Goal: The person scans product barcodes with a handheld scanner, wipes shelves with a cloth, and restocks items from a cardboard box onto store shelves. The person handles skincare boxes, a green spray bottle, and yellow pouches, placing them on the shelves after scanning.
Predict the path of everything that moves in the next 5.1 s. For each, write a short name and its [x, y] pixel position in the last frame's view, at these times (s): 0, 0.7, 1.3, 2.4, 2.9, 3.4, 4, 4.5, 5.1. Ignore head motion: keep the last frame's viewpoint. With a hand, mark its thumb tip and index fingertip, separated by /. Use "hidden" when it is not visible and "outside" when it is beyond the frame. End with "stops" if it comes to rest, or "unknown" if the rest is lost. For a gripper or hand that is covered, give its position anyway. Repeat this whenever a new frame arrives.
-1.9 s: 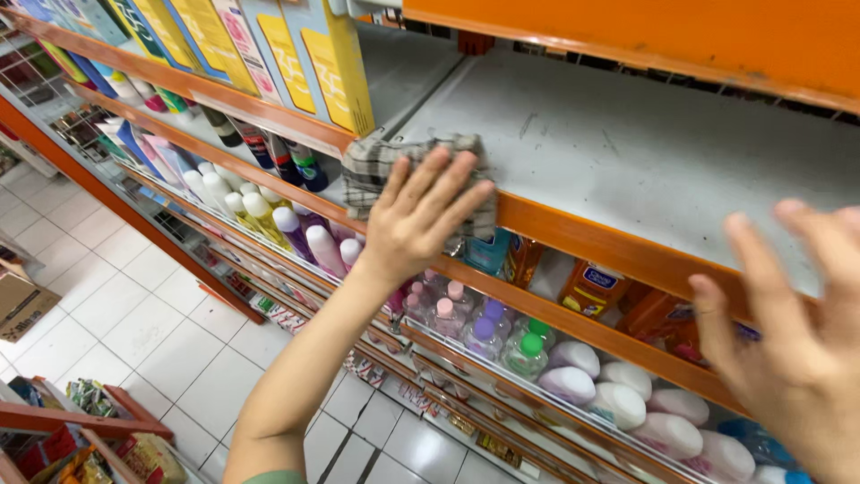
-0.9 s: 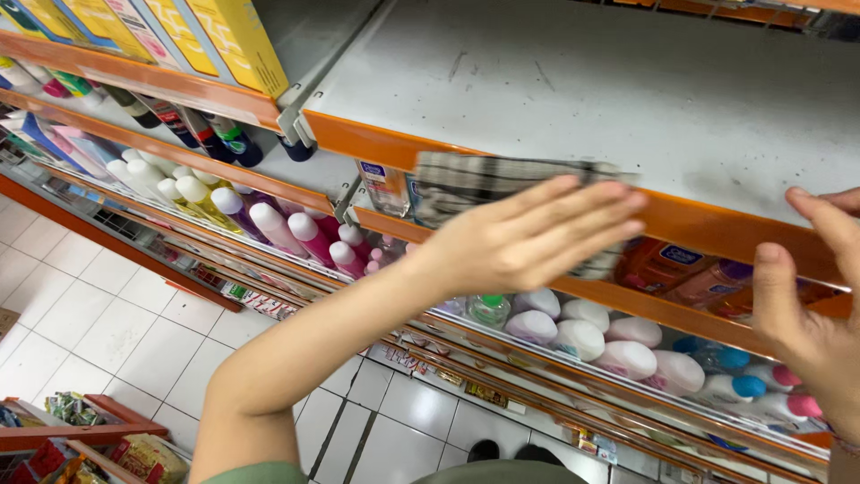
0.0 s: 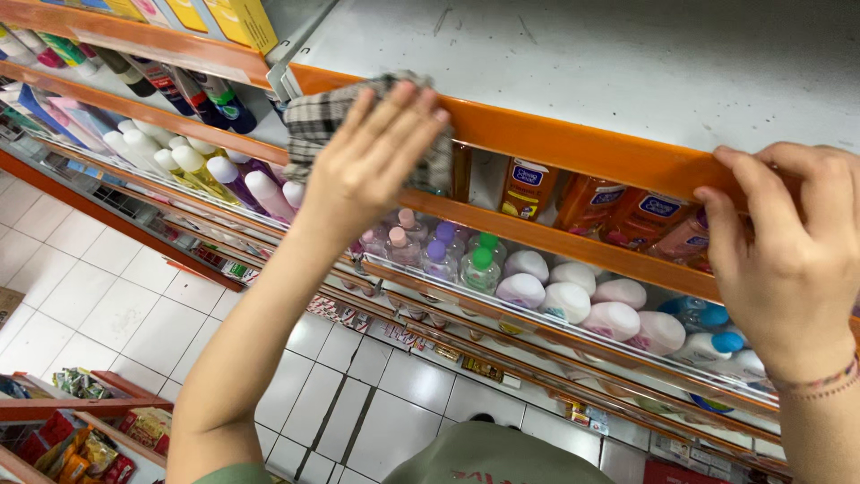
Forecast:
gray checkered cloth: [367, 137] [627, 184] [378, 119] [429, 141] [568, 195] [850, 250] outside outside outside
left hand: [410, 141]/[446, 102] [671, 175]/[745, 163] [410, 109]/[419, 83] [477, 152]/[504, 118] [615, 199]/[648, 177] outside outside outside outside
right hand: [721, 192]/[732, 165] [741, 214]/[740, 201] [731, 207]/[732, 201] [727, 216]/[737, 211] [699, 238]/[706, 218] outside outside outside outside

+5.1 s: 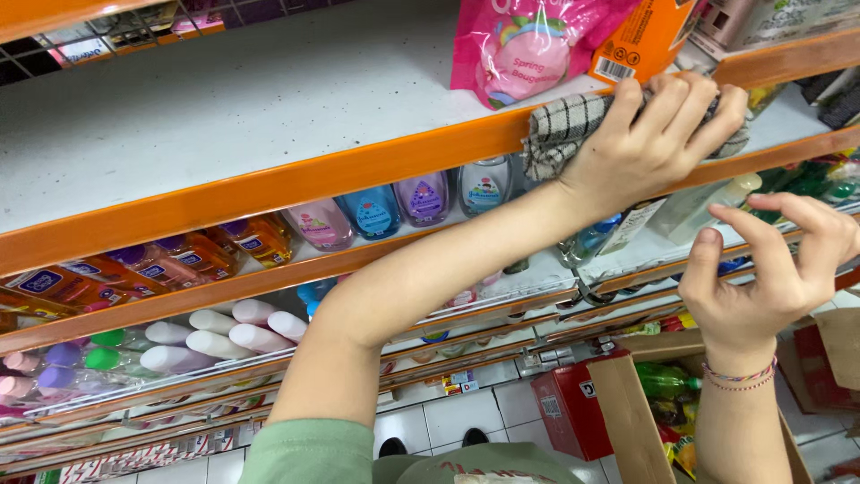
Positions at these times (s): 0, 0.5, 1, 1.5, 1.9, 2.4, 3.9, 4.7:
gray checkered cloth: [632, 128] [581, 221] [484, 238] [550, 215] [435, 261] [519, 222] [241, 295] outside
left hand: [699, 107]/[724, 78] [642, 265]/[677, 232] [535, 247]/[549, 219] [601, 233]/[607, 200] [485, 267]/[496, 240] [569, 238]/[577, 206] [305, 294]/[303, 277] [67, 340]/[65, 320]
right hand: [718, 237]/[721, 224] [676, 285]/[679, 285] [637, 269]/[635, 261] [632, 265]/[632, 255] [620, 260]/[618, 251] [586, 263]/[587, 255] [404, 289]/[399, 284] [225, 323]/[217, 318]

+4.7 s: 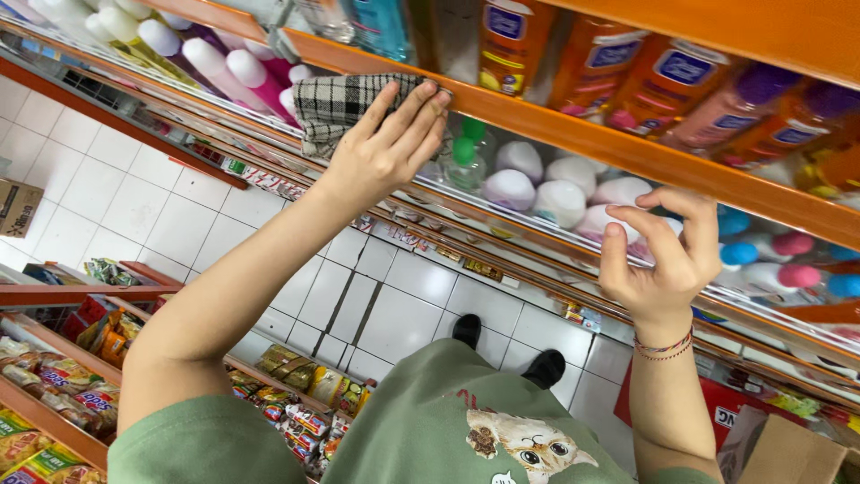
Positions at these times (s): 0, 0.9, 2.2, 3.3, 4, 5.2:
gray checkered cloth: [360, 114] [497, 146] [261, 61] [496, 134] [306, 99] [300, 103]
left hand: [425, 136]/[435, 113] [534, 170]/[572, 141] [269, 61]/[256, 15] [512, 187]/[548, 167] [354, 129]/[368, 93] [335, 117]/[345, 77]
right hand: [614, 223]/[616, 215] [602, 175]/[601, 164] [616, 175]/[605, 161] [614, 176]/[603, 156] [616, 175]/[603, 160] [611, 181]/[598, 166]

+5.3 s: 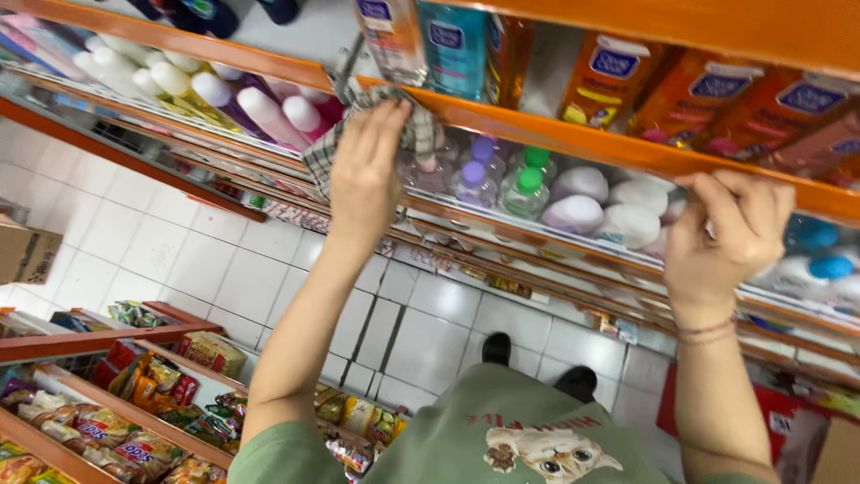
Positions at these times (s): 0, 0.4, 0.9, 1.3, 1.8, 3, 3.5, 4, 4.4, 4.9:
gray checkered cloth: [372, 137] [575, 166] [448, 158] [369, 129] [371, 117] [666, 199] [828, 248] outside outside outside
left hand: [392, 147]/[409, 102] [607, 194]/[652, 160] [472, 159]/[491, 129] [395, 133]/[401, 101] [380, 135]/[388, 83] [780, 228]/[831, 200] outside outside outside outside
right hand: [701, 206]/[688, 192] [699, 208]/[683, 189] [702, 226]/[689, 208] [723, 228]/[709, 210] [706, 203]/[695, 190] outside outside outside outside outside

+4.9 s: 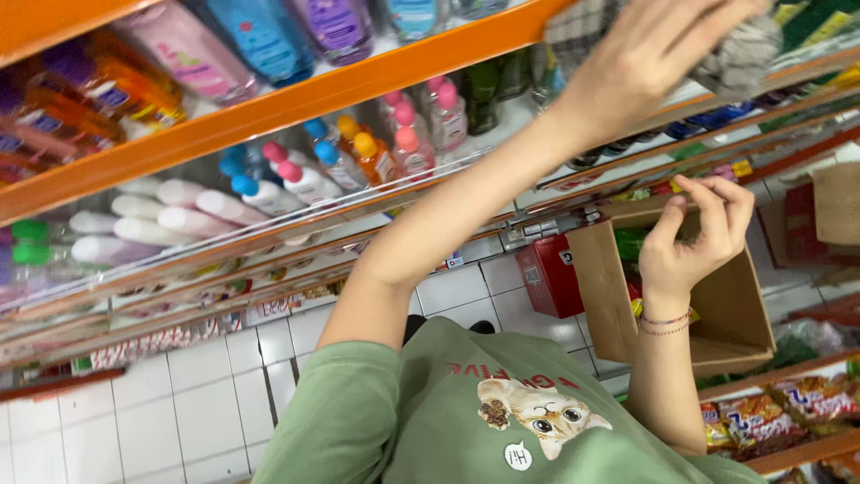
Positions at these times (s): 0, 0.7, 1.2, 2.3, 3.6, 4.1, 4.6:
gray checkered cloth: [665, 40] [682, 371] [663, 396] [707, 367] [614, 335] stops
yellow Stella pouch: hidden [619, 320] [619, 320] [674, 323] [666, 386] [632, 370] [636, 401]
red pouch: hidden [598, 305] [598, 305] [645, 323] [673, 321] [668, 314] [717, 346]
left hand: [697, 68]/[746, 6] [656, 304]/[659, 293] [647, 314]/[674, 311] [683, 326]/[685, 327] [701, 307]/[708, 304] [646, 325]/[692, 323] [731, 352]/[742, 354]
right hand: [680, 200]/[690, 181] [687, 371]/[692, 369] [676, 392]/[682, 412] [689, 365]/[723, 389] [705, 414]/[704, 390] [674, 400]/[667, 377] [702, 449]/[697, 418]

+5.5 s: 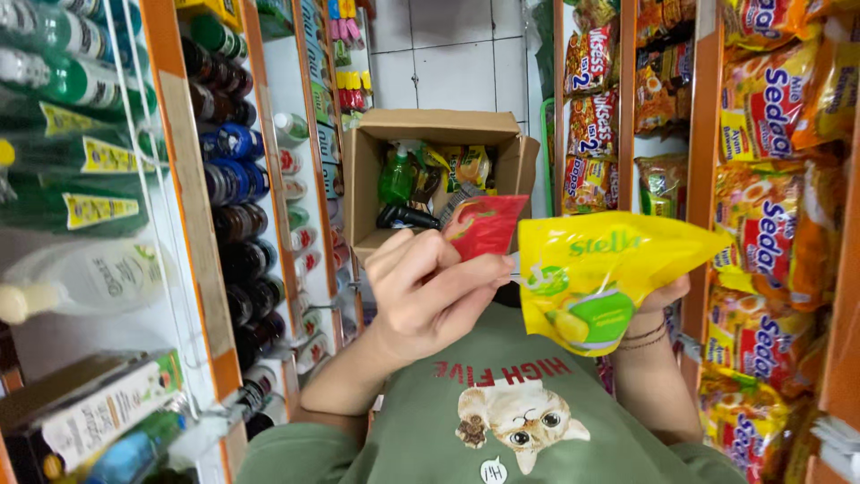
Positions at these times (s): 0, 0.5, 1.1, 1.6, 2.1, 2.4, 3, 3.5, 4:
yellow Stella pouch: [605, 277] [633, 305] [629, 273] [616, 227] [561, 182] [530, 173] [499, 160] [511, 164] [541, 177]
red pouch: [484, 229] [536, 384] [511, 341] [468, 182] [461, 172] stops
black handheld barcode scanner: [404, 218] [404, 218] [404, 218] [404, 218] [395, 173] [388, 176] [393, 205] [386, 200] [378, 194]
left hand: [499, 279]/[502, 261] [556, 404]/[555, 361] [476, 246]/[475, 236] [463, 158]/[465, 158] [430, 182]/[408, 179] [421, 184]/[388, 192] [423, 210]/[417, 216] [428, 246]/[422, 242] [388, 227]/[379, 216]
right hand: [681, 270]/[628, 220] [698, 314]/[651, 251] [719, 321]/[662, 239] [700, 210]/[585, 191] [555, 170]/[508, 171] [542, 162]/[505, 161] [526, 180]/[489, 176] [522, 188]/[499, 175] [538, 198]/[528, 185]

